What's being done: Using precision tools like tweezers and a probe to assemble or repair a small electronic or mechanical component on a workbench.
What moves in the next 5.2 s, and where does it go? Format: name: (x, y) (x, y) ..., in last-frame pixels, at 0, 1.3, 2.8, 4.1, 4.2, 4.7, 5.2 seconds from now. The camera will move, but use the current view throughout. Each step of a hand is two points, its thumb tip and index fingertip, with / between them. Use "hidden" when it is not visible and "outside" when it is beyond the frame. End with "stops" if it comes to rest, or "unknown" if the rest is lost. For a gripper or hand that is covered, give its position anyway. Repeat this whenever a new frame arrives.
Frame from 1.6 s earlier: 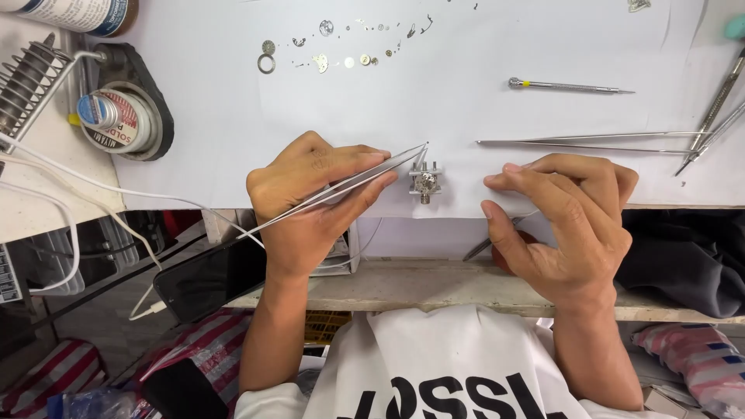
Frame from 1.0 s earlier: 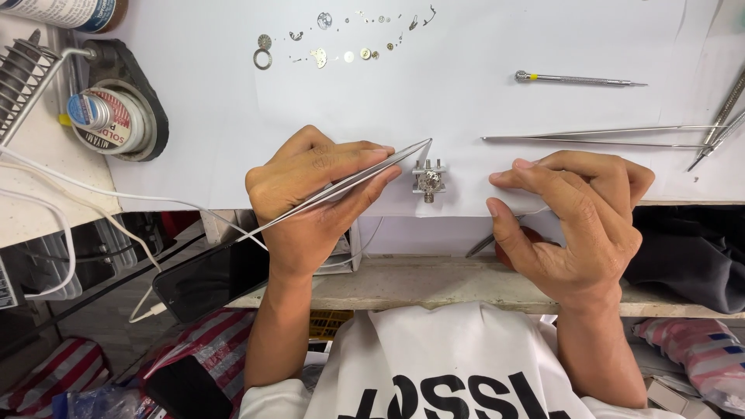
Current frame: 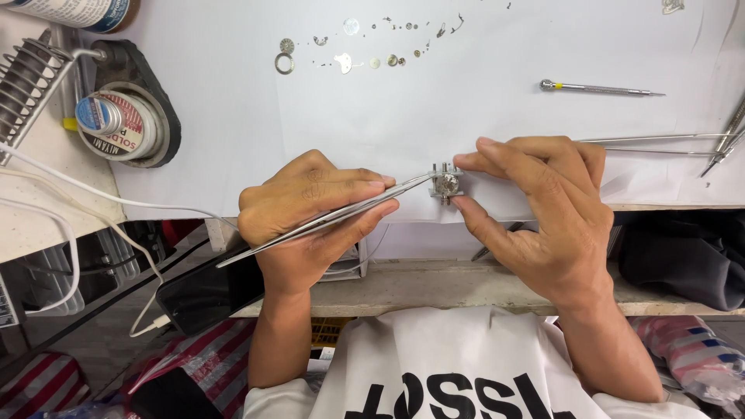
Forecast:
long steel tweezers: (328, 218) (349, 210) (382, 221) (358, 209) stops
metal holder with watch movement: (446, 184) (473, 194) (471, 191) (463, 186) stops
left hand: (395, 198)/(380, 186) (409, 185)/(397, 180) (391, 176)/(397, 193) (401, 164)/(386, 166) stops
right hand: (458, 178)/(485, 145) (487, 187)/(526, 153) (486, 186)/(523, 150) (482, 177)/(516, 145) (479, 176)/(516, 145) stops

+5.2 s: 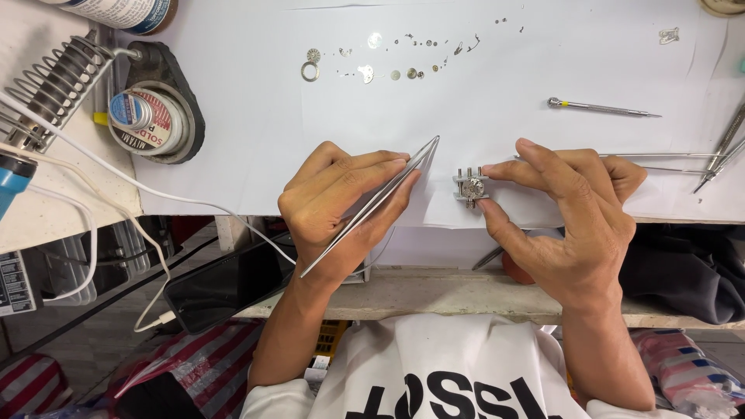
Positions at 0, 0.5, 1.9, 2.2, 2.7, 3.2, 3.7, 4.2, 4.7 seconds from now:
long steel tweezers: (372, 206) (367, 207) (367, 224) (366, 224) (366, 224) (364, 223) (364, 224) (358, 223) (432, 368)
metal holder with watch movement: (470, 187) (467, 184) (449, 167) (448, 167) (448, 168) (447, 167) (448, 168) (445, 166) (443, 172)
left hand: (415, 166)/(404, 167) (413, 169)/(402, 168) (420, 193)/(407, 188) (420, 193)/(407, 187) (419, 191)/(406, 186) (419, 192)/(406, 186) (419, 192)/(406, 186) (413, 192)/(394, 189) (449, 329)/(441, 326)
right hand: (488, 181)/(523, 148) (484, 179)/(520, 142) (464, 162)/(501, 127) (465, 160)/(503, 128) (464, 162)/(502, 128) (465, 161)/(502, 126) (466, 162)/(503, 126) (462, 161)/(500, 125) (453, 345)/(499, 293)

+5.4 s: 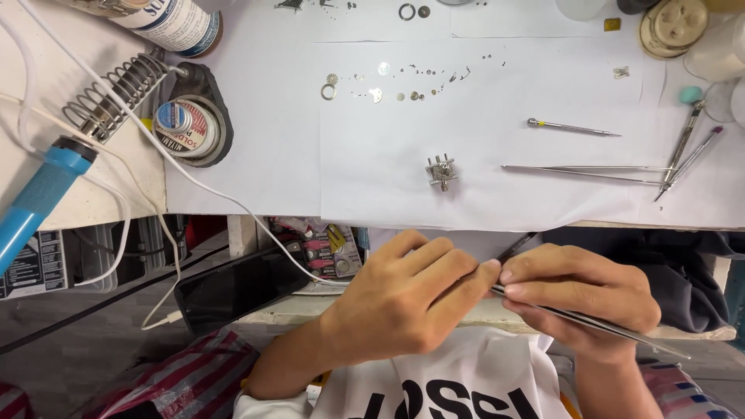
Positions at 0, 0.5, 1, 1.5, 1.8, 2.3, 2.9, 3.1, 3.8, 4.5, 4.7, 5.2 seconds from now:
long steel tweezers: (582, 319) (576, 159) (537, 121) (526, 145) (533, 129) (528, 129) (552, 148) (526, 141) (553, 146) (520, 142) (521, 142) (526, 145)
metal holder with watch movement: (441, 172) (441, 172) (432, 170) (431, 165) (430, 165) (431, 165) (431, 158) stops
left hand: (491, 271)/(489, 266) (442, 181)/(430, 134) (436, 182)/(421, 141) (431, 177)/(420, 142) (429, 175)/(420, 145) (429, 174)/(421, 144) (414, 162)/(422, 141) stops
right hand: (512, 305)/(514, 289) (510, 139)/(535, 134) (489, 117)/(506, 102) (485, 126)/(504, 122) (490, 112)/(508, 105) (485, 110)/(501, 106) (504, 125)/(530, 124) (485, 120)/(502, 121) (503, 127)/(526, 125) (480, 123)/(497, 122) (482, 121)/(498, 122) (484, 125)/(502, 126)

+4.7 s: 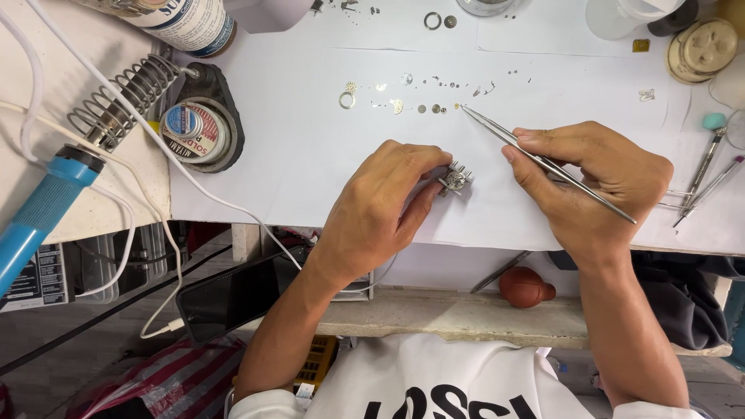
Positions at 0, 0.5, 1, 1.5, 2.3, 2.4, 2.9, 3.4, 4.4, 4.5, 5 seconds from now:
long steel tweezers: (548, 164) (552, 167) (541, 186) (521, 185) (519, 189) (527, 191) (605, 171) (569, 217) stops
right hand: (508, 140)/(525, 143) (509, 143)/(529, 147) (509, 165)/(519, 169) (510, 163)/(500, 169) (505, 164)/(495, 174) (507, 171)/(503, 177) (553, 155)/(566, 155) (535, 184)/(554, 194) (528, 185)/(549, 194) stops

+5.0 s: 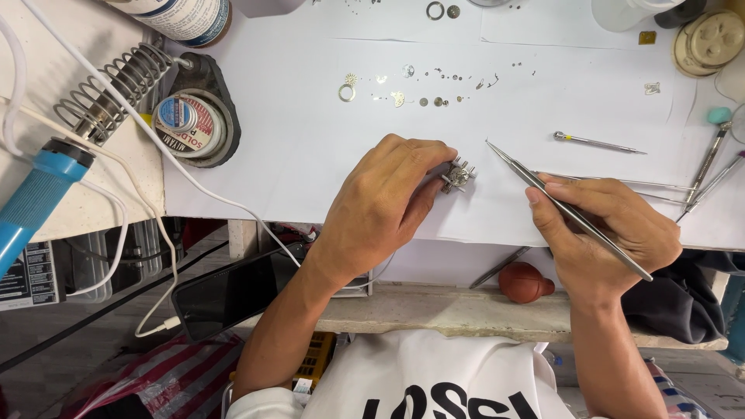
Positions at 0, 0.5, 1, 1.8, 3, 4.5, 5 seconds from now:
long steel tweezers: (568, 211) (572, 211) (584, 224) (582, 222) (564, 240) stops
left hand: (433, 175)/(450, 158) (433, 175)/(449, 158) (433, 172)/(450, 159) (436, 174)/(449, 160) (451, 184)/(454, 166) stops
right hand: (532, 178)/(553, 188) (533, 180)/(555, 189) (536, 209)/(561, 208) (536, 203)/(558, 202) (525, 214)/(548, 223) stops

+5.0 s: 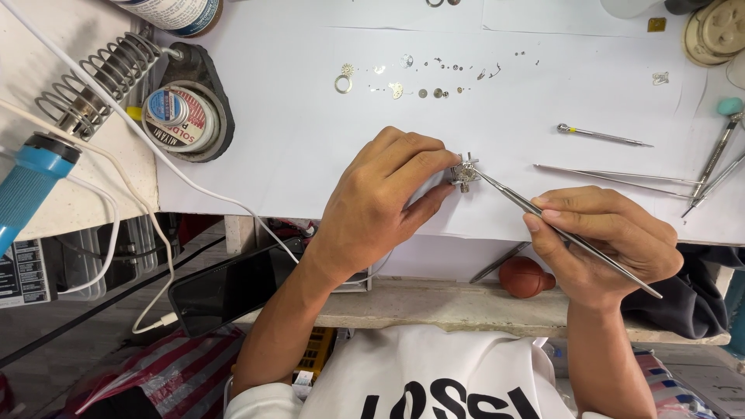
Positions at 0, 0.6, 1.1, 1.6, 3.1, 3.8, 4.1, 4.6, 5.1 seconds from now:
long steel tweezers: (568, 234) (568, 234) (568, 234) (653, 274) (324, 204) (321, 262) (380, 184) (380, 142) (403, 132)
precision screwdriver with yellow band: (604, 136) (604, 136) (604, 136) (604, 136) (604, 136) (607, 139) (616, 124) (708, 102) (657, 114)
left hand: (450, 179)/(453, 161) (451, 178)/(452, 162) (451, 178)/(452, 162) (460, 201)/(447, 155) (379, 192)/(380, 174) (403, 238)/(397, 207) (443, 167)/(447, 139) (439, 129)/(440, 110) (450, 116)/(448, 103)
right hand: (528, 207)/(550, 216) (526, 209)/(550, 216) (526, 208)/(551, 214) (605, 255)/(642, 246) (609, 164)/(629, 122) (639, 138)/(636, 135) (644, 125)/(630, 101) (691, 112)/(715, 119) (637, 115)/(669, 122)

